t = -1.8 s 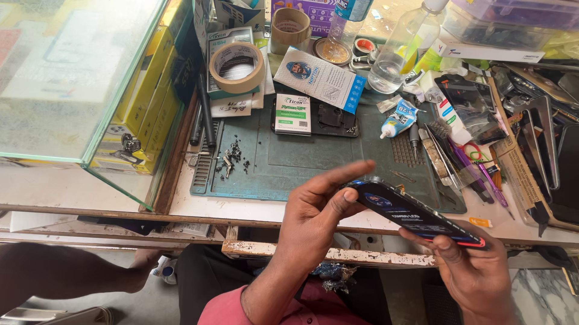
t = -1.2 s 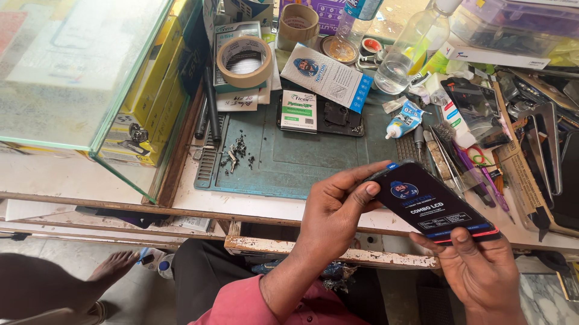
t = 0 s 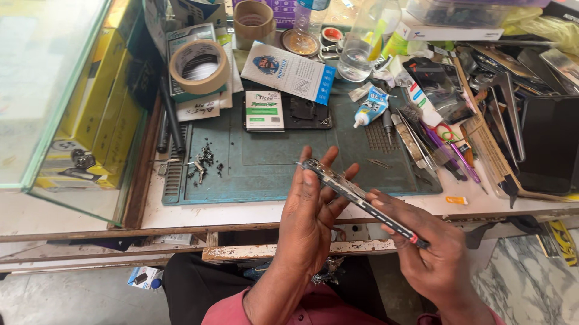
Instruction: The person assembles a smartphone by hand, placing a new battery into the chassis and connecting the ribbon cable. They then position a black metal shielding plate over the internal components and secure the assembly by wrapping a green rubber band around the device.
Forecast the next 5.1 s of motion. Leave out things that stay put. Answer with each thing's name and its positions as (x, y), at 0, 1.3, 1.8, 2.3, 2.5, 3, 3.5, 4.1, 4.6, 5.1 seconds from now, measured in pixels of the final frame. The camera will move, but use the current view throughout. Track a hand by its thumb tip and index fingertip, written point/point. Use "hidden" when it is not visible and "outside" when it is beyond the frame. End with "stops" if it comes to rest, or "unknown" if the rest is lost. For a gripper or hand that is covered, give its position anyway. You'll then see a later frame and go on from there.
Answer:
smartphone chassis with screen: (365, 204) (343, 251) (344, 246) (341, 244) (342, 244) (344, 243) stops
left hand: (304, 171)/(308, 146) (323, 235)/(331, 215) (330, 237)/(329, 211) (333, 235)/(331, 212) (336, 235)/(332, 214) (338, 237)/(335, 210) (341, 237)/(338, 211) (339, 235)/(336, 208) stops
right hand: (393, 227)/(382, 199) (353, 258)/(350, 243) (362, 237)/(380, 210) (350, 237)/(352, 225) (349, 236)/(354, 221) (354, 232)/(354, 206) (353, 231)/(355, 208) (356, 234)/(356, 204) (356, 232)/(355, 207) (353, 232)/(353, 204)

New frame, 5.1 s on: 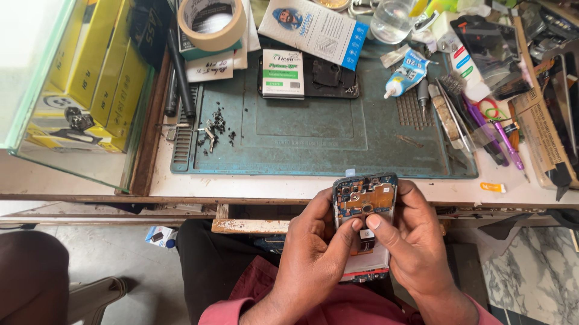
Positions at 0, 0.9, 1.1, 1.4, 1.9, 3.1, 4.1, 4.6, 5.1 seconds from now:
left hand: (358, 221)/(358, 190) (359, 221)/(355, 189) (359, 218)/(357, 189) (357, 216)/(355, 189) (357, 216)/(358, 201) (358, 217)/(359, 194) (358, 213)/(358, 193) (353, 206)/(348, 175) (357, 230)/(340, 173)
right hand: (374, 219)/(377, 187) (374, 220)/(376, 187) (375, 218)/(378, 185) (374, 220)/(378, 186) (373, 223)/(378, 187) (374, 218)/(376, 189) (375, 213)/(374, 185) (373, 221)/(367, 187) (370, 232)/(369, 188)

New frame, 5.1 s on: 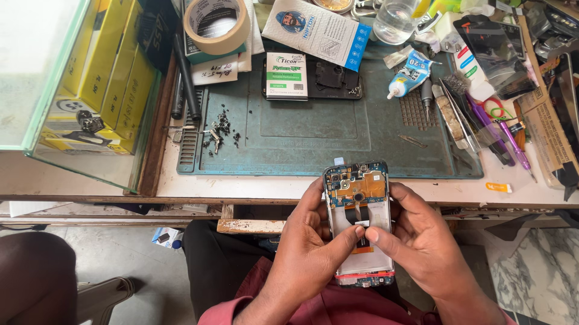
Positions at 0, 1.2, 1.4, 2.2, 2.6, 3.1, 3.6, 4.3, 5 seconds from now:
smartphone chassis with screen: (360, 224) (359, 234) (358, 233) (359, 232) (359, 234) (360, 232) (362, 240) (355, 215) (370, 230)
left hand: (359, 230)/(342, 174) (357, 226)/(357, 194) (357, 226)/(355, 191) (368, 226)/(363, 194) (367, 227)/(365, 201) (367, 231)/(362, 197) (348, 205)/(352, 198) (337, 192)/(333, 189) (333, 222)/(333, 205)
right hand: (372, 232)/(371, 189) (377, 202)/(371, 187) (374, 201)/(370, 187) (376, 202)/(372, 185) (378, 204)/(374, 184) (380, 197)/(373, 181) (374, 202)/(363, 185) (365, 230)/(360, 221) (378, 236)/(367, 230)

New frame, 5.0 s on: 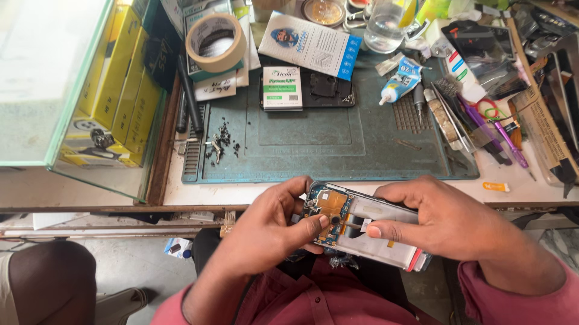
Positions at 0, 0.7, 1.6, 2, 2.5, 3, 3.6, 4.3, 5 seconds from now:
smartphone chassis with screen: (365, 227) (336, 151) (334, 148) (336, 148) (323, 146) (325, 146) (322, 145) stops
left hand: (328, 220)/(329, 204) (302, 151)/(288, 138) (299, 151)/(284, 124) (304, 151)/(287, 122) (300, 150)/(295, 127) (303, 147)/(307, 142) (307, 148)/(306, 142) stops
right hand: (373, 233)/(364, 228) (363, 140)/(358, 130) (354, 141)/(351, 126) (356, 143)/(357, 125) (351, 163)/(338, 150) (350, 168)/(335, 151) (346, 167)/(327, 153) stops

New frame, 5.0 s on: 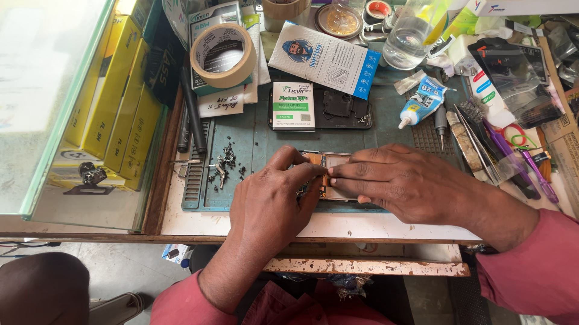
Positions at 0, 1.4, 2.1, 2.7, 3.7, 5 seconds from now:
smartphone chassis with screen: (333, 177) (351, 190) (348, 186) (345, 183) (354, 188) (344, 186)
left hand: (319, 180)/(317, 175) (339, 194)/(323, 186) (326, 186)/(317, 185) (319, 186)/(320, 182) (333, 196)/(323, 184) (330, 192)/(319, 182)
right hand: (362, 200)/(336, 186) (382, 187)/(334, 167) (377, 192)/(337, 182) (368, 196)/(334, 191) (375, 176)/(330, 185) (365, 204)/(348, 192)

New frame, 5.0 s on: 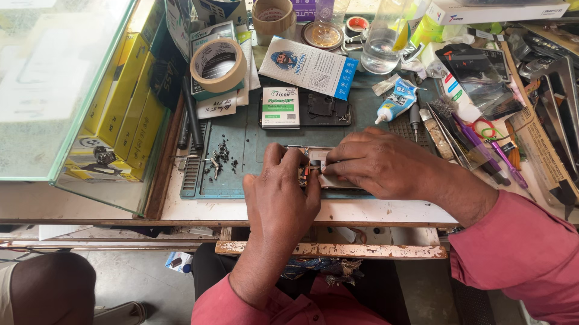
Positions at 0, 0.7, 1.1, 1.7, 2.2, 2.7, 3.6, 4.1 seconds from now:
white and green battery: (280, 107) (280, 107) (280, 107) (280, 107) (280, 107) (280, 107) (280, 107) (268, 99)
left hand: (314, 174)/(303, 165) (310, 176)/(301, 164) (294, 167)/(304, 160) (297, 169)/(304, 163) (300, 167)/(298, 170) stops
right hand: (345, 184)/(331, 175) (342, 172)/(323, 166) (347, 174)/(323, 167) (340, 177)/(318, 170) (342, 176)/(318, 170) (346, 174)/(319, 168) (255, 117)/(292, 84) (261, 122)/(293, 103)

